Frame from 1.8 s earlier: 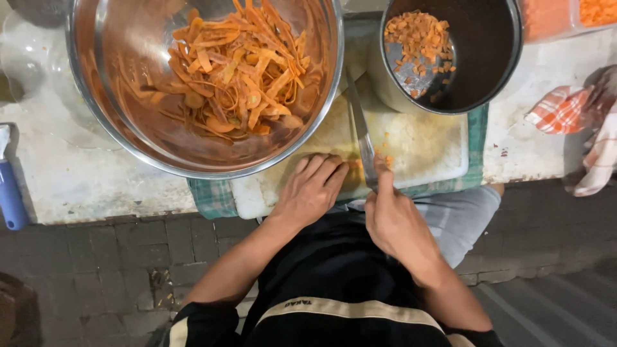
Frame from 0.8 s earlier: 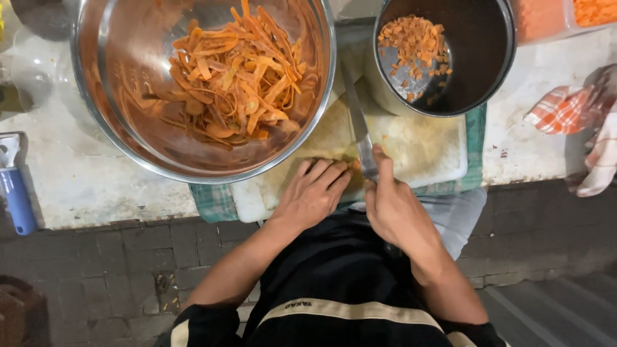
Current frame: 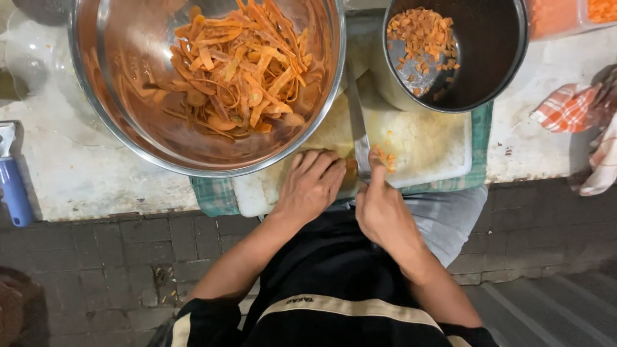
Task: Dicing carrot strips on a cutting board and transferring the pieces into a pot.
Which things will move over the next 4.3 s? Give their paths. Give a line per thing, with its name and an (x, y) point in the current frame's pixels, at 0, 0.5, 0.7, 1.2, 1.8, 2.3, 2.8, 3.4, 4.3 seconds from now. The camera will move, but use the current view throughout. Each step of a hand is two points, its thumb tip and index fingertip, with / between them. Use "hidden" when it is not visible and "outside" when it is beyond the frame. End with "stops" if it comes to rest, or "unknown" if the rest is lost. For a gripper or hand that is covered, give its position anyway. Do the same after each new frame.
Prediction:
black-handled chef's knife: (362, 154) (357, 154) (363, 153) (360, 153) (361, 151) (359, 150) (365, 153) (367, 153) (412, 174)
small heap of diced carrot: (387, 159) (387, 159) (387, 159) (387, 159) (387, 159) (387, 159) (387, 159) (382, 153) (376, 145)
left hand: (347, 164)/(346, 161) (346, 162)/(347, 161) (347, 162)/(346, 161) (350, 163)/(349, 161) (351, 162)/(352, 161) (347, 162)/(355, 155) (348, 161)/(348, 159) (352, 161)/(349, 159) (386, 152)/(369, 108)
right hand: (368, 187)/(372, 157) (359, 189)/(363, 156) (370, 187)/(369, 151) (366, 183)/(366, 148) (365, 184)/(367, 147) (363, 189)/(367, 154) (371, 188)/(371, 152) (369, 181)/(371, 142) (429, 195)/(421, 171)

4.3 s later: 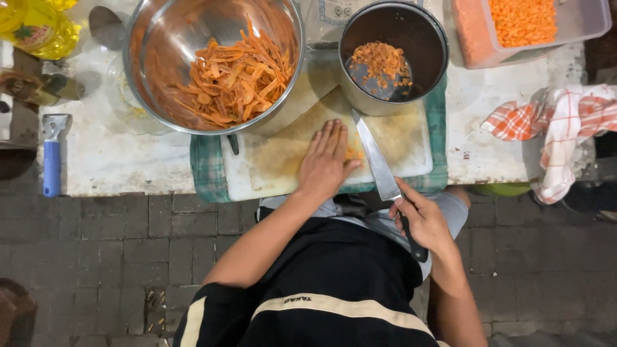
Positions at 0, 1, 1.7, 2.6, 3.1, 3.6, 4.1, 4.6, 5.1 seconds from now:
black-handled chef's knife: (386, 183) (356, 166) (454, 187) (377, 207) (446, 151) (466, 108) (442, 125) (429, 134) (438, 146)
small heap of diced carrot: (351, 154) (340, 106) hidden hidden hidden hidden hidden hidden hidden
left hand: (360, 160)/(344, 126) (350, 97)/(320, 62) (361, 138)/(369, 119) (366, 152)/(371, 152) (437, 39)/(451, 23) (417, 244)/(433, 226) (362, 285)/(384, 272) (261, 58)/(257, 65) (222, 24)/(239, 19)
right hand: (400, 200)/(393, 181) (362, 207)/(362, 176) (449, 229)/(461, 204) (393, 234)/(387, 212) (459, 197)/(459, 161) (477, 166)/(480, 125) (439, 172)/(455, 142) (424, 188)/(434, 159) (434, 199)/(441, 171)

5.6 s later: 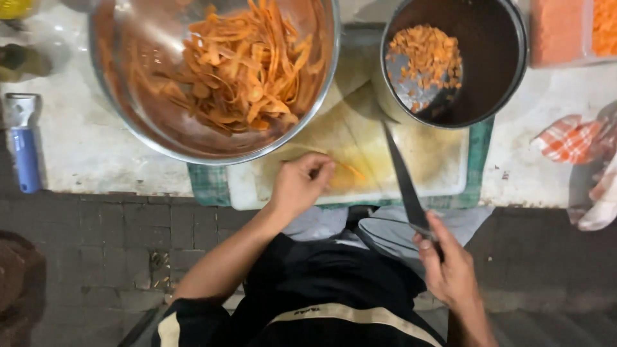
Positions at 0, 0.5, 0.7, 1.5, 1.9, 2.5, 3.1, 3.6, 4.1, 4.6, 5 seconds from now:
black-handled chef's knife: (413, 202) (381, 215) (384, 219) (367, 201) (363, 185) (378, 221) (375, 212) (374, 210) (370, 213) (367, 219) (366, 221)
thin carrot strip: (342, 167) (337, 171) (338, 172) (338, 180) (339, 177) (343, 178) (338, 179) (338, 179) (335, 176) (325, 182) (325, 183)
left hand: (333, 169)/(331, 166) (332, 175)/(335, 163) (336, 176)/(336, 169) (340, 183)/(342, 177) (340, 175)/(336, 176) (339, 181)/(342, 171) (339, 185)/(338, 174) (336, 182)/(336, 176) (334, 182)/(336, 176) (321, 192)/(322, 182) (323, 189)/(326, 178)
right hand: (427, 246)/(431, 217) (403, 256)/(397, 225) (404, 260)/(398, 230) (387, 234)/(377, 203) (381, 213)/(369, 182) (398, 262)/(391, 230) (399, 254)/(390, 222) (396, 245)/(387, 216) (394, 249)/(383, 221) (391, 253)/(380, 225) (392, 257)/(379, 228)

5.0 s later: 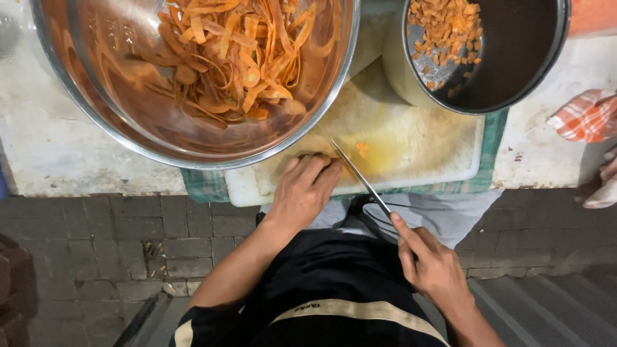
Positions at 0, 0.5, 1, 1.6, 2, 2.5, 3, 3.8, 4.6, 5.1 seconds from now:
black-handled chef's knife: (381, 202) (381, 206) (382, 204) (380, 204) (375, 209) (373, 213) (402, 200) (378, 193) (517, 156) (525, 157)
thin carrot strip: (340, 163) (335, 166) (341, 160) (334, 162) (332, 161) (328, 161) hidden hidden hidden hidden
few diced carrot pieces: (362, 148) (362, 148) (362, 148) (362, 148) (362, 148) (362, 148) (350, 150) (363, 128) hidden hidden
left hand: (337, 170)/(341, 158) (333, 175)/(332, 162) (338, 165)/(339, 155) (332, 171)/(331, 162) (331, 171)/(330, 161) (329, 170)/(329, 163) (341, 161)/(339, 156) (358, 156)/(369, 136) outside (580, 147)/outside
right hand: (406, 241)/(396, 213) (406, 246)/(398, 217) (406, 243)/(397, 215) (405, 243)/(395, 214) (399, 246)/(388, 217) (396, 250)/(387, 221) (419, 241)/(420, 209) (390, 228)/(392, 192) (500, 221)/(534, 167) (507, 225)/(557, 158)

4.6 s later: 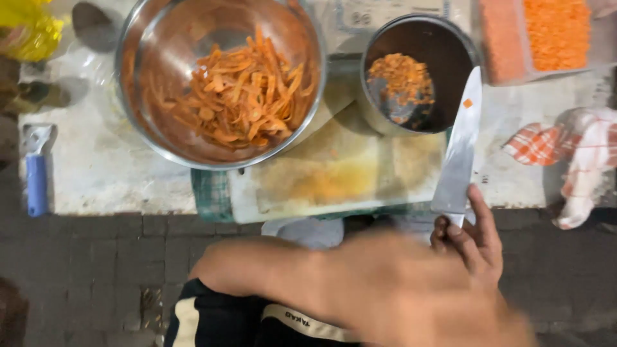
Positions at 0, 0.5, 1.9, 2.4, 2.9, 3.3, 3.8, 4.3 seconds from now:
black-handled chef's knife: (454, 181) (449, 174) (400, 213) (466, 186) (466, 185) (434, 182) (424, 177) (393, 232)
left hand: (455, 292)/(478, 302) (468, 157)/(486, 107) (338, 214)/(337, 195) (377, 158)/(382, 147) (256, 130)/(261, 125) (224, 72)/(232, 69) (216, 74)/(207, 78) (339, 187)/(345, 175)
right hand: (452, 233)/(470, 190) (448, 227)/(471, 174) (405, 248)/(411, 225) (445, 244)/(467, 217) (447, 240)/(453, 212) (427, 238)/(442, 210) (417, 238)/(432, 209) (407, 271)/(404, 244)

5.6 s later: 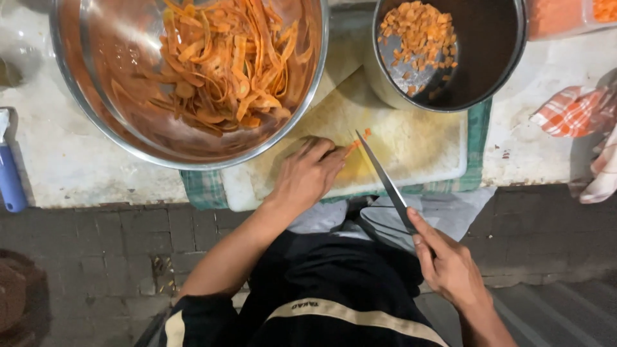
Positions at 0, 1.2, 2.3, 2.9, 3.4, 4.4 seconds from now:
black-handled chef's knife: (398, 200) (388, 204) (389, 204) (382, 203) (379, 195) (382, 188)
narrow carrot strip: (348, 149) (343, 152) (337, 155) (335, 154) (332, 154) (329, 159)
left hand: (341, 160)/(349, 145) (342, 159)/(343, 150) (331, 166)/(334, 154) (330, 162)/(339, 148) (331, 161)/(335, 146) (324, 167)/(328, 160)
right hand: (419, 242)/(413, 210) (410, 242)/(402, 214) (411, 243)/(404, 214) (403, 241)/(396, 215) (400, 234)/(394, 206) (399, 226)/(395, 202)

